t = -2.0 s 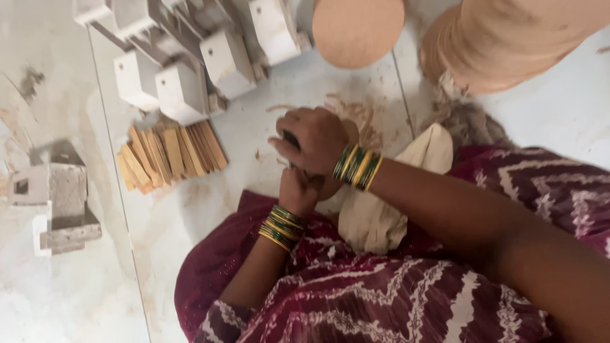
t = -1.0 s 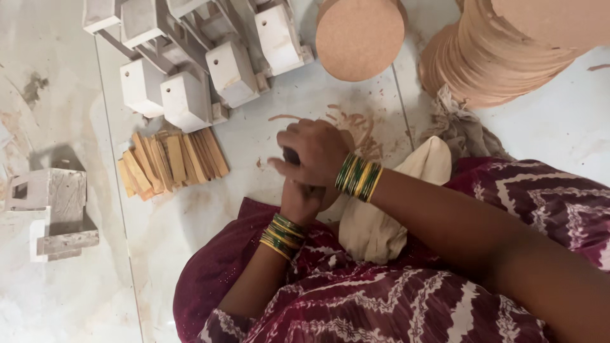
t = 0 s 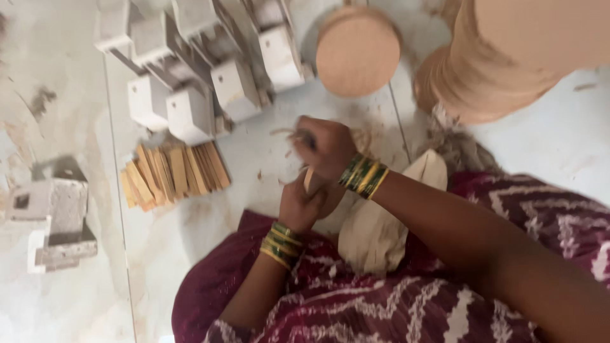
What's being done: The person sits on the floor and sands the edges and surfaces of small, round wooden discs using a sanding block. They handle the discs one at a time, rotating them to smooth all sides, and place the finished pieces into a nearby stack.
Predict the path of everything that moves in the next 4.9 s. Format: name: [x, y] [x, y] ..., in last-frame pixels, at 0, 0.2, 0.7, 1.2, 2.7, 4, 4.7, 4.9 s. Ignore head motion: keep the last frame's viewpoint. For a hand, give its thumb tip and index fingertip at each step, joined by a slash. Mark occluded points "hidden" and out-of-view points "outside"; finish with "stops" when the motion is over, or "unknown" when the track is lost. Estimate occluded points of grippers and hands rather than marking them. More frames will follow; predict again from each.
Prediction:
round wooden disc: [327, 183] [336, 183] [339, 178] [337, 183] [316, 190] [329, 173] [341, 166] [359, 173]
small dark sanding block: [306, 140] [320, 124] [337, 125] [335, 126] [304, 168] [371, 119] [328, 199] [344, 151]
left hand: [326, 191]/[319, 179] [330, 195]/[319, 171] [333, 192]/[321, 164] [329, 195]/[324, 170] [327, 191]/[326, 180] [308, 165]/[303, 161] [291, 172]/[305, 160] [309, 172]/[315, 162]
right hand: [301, 143]/[309, 144] [308, 122]/[310, 124] [323, 106]/[326, 120] [320, 122]/[323, 122] [290, 160]/[300, 158] [373, 85]/[362, 103] [329, 197]/[312, 164] [342, 174]/[328, 138]

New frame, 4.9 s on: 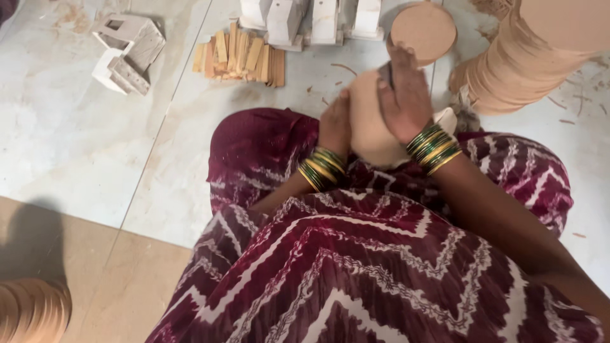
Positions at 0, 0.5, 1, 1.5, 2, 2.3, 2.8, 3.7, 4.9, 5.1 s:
round wooden disc: [381, 118] [386, 92] [383, 53] [362, 73] [359, 85] [373, 101] [364, 102] [371, 112] [359, 98] [372, 111]
small dark sanding block: [388, 76] [353, 79] [359, 79] [353, 74] [377, 67] [354, 84] [376, 68] [380, 64] [368, 102] [357, 85]
left hand: [347, 96]/[350, 100] [327, 64]/[347, 60] [332, 40]/[351, 42] [319, 63]/[341, 73] [318, 69]/[340, 88] [340, 84]/[356, 98] [328, 85]/[349, 98] [335, 90]/[347, 106] [321, 84]/[340, 92] [335, 89]/[345, 117]
right hand: [378, 93]/[380, 64] [371, 83]/[370, 46] [367, 90]/[370, 60] [356, 77]/[362, 41] [368, 80]/[376, 50] [357, 89]/[363, 60] [363, 87]/[373, 62] [373, 80]/[381, 55] [361, 109]/[367, 81] [356, 96]/[361, 66]

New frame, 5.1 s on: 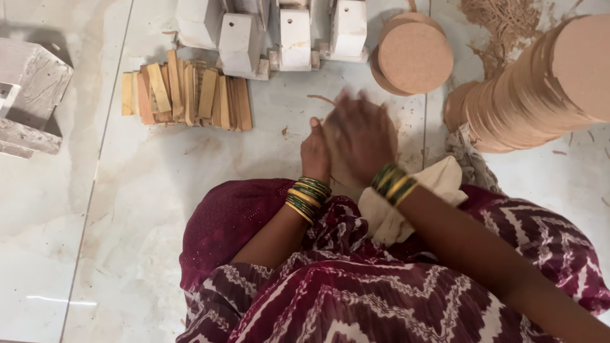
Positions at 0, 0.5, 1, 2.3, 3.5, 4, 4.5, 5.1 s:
round wooden disc: [357, 143] [358, 141] [365, 146] [364, 137] [364, 130] [367, 132] [360, 122] [352, 145]
small dark sanding block: [341, 120] [373, 104] [366, 109] [382, 99] [410, 106] [389, 110] [349, 146] [330, 151]
left hand: [312, 120]/[326, 149] [314, 117]/[328, 140] [319, 118]/[331, 144] [316, 112]/[331, 139] [325, 108]/[326, 100] [336, 119]/[364, 120] [302, 111]/[349, 104] [313, 124]/[349, 114]
right hand: [340, 133]/[344, 98] [360, 122]/[368, 89] [359, 128]/[363, 93] [371, 118]/[375, 85] [398, 129]/[392, 93] [386, 130]/[397, 96] [339, 161]/[345, 142] [331, 137]/[334, 101]

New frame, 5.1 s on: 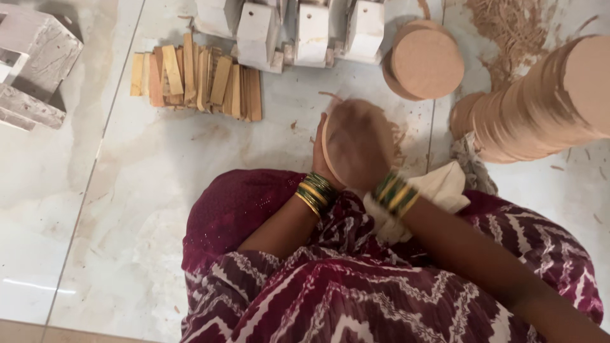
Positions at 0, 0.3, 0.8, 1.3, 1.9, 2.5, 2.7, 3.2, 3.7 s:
round wooden disc: [357, 145] [357, 149] [353, 143] [354, 149] [373, 149] [372, 138] [375, 141] [374, 143] [374, 147]
small dark sanding block: [337, 148] [329, 149] [349, 140] [366, 115] [353, 130] [398, 116] [395, 119] [377, 122] [374, 128]
left hand: [321, 121]/[356, 115] [322, 126]/[344, 112] [315, 121]/[348, 116] [333, 138]/[358, 124] [361, 166]/[369, 135] [361, 155]/[366, 133] [361, 160]/[368, 138] [362, 161]/[369, 140] [366, 163]/[376, 145]
right hand: [338, 135]/[344, 99] [336, 146]/[339, 111] [349, 138]/[356, 107] [358, 120]/[369, 93] [359, 127]/[356, 103] [387, 114]/[388, 114] [386, 115]/[387, 119] [369, 123]/[373, 125] [373, 128]/[377, 127]

